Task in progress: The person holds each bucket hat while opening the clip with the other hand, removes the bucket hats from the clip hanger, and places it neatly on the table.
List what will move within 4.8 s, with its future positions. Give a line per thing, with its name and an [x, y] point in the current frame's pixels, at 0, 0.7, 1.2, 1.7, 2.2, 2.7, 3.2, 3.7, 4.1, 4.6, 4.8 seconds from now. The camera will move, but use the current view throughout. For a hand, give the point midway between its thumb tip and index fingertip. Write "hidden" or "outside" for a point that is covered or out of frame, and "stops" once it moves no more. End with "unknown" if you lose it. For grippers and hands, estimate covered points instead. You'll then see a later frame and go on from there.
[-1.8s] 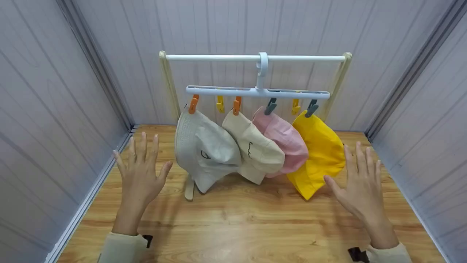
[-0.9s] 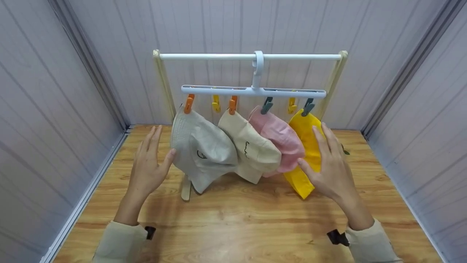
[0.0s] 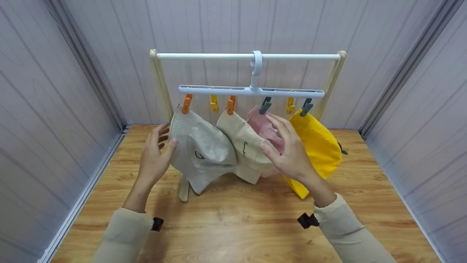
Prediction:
right hand: [261, 129] [236, 122] [217, 119] [196, 115] [185, 103] [183, 99] stops

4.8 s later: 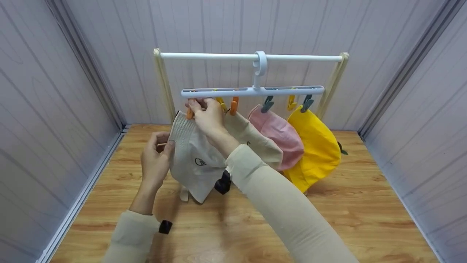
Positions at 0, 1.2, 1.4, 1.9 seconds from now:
left hand: [170, 137] [163, 140] [164, 143] [166, 147]

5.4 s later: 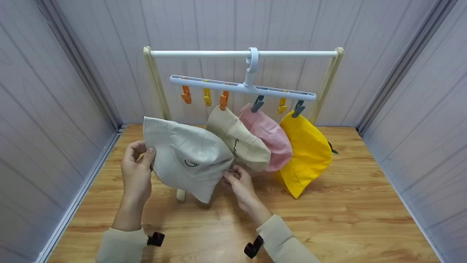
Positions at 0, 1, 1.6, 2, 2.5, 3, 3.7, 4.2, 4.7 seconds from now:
grey bucket hat: [186, 157] [168, 166] [157, 172] [150, 177] [147, 179] [140, 187] [139, 194] stops
left hand: [149, 144] [126, 163] [114, 178] [111, 186] [108, 190] [101, 196] [99, 204] [97, 211] [95, 212]
right hand: [222, 168] [209, 163] [194, 163] [187, 167] [183, 171] [177, 176] [175, 190] stops

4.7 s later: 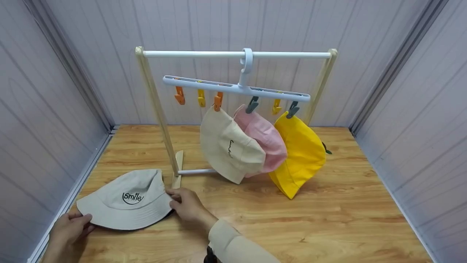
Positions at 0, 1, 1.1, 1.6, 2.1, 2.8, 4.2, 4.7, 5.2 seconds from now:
grey bucket hat: [130, 199] [121, 200] stops
left hand: [87, 216] [107, 180] [116, 172] [161, 144] [187, 129] [198, 121] [204, 115] stops
right hand: [166, 194] [202, 167] [207, 161] [237, 136] [247, 124] [245, 120] [239, 113] [230, 104] [221, 101]

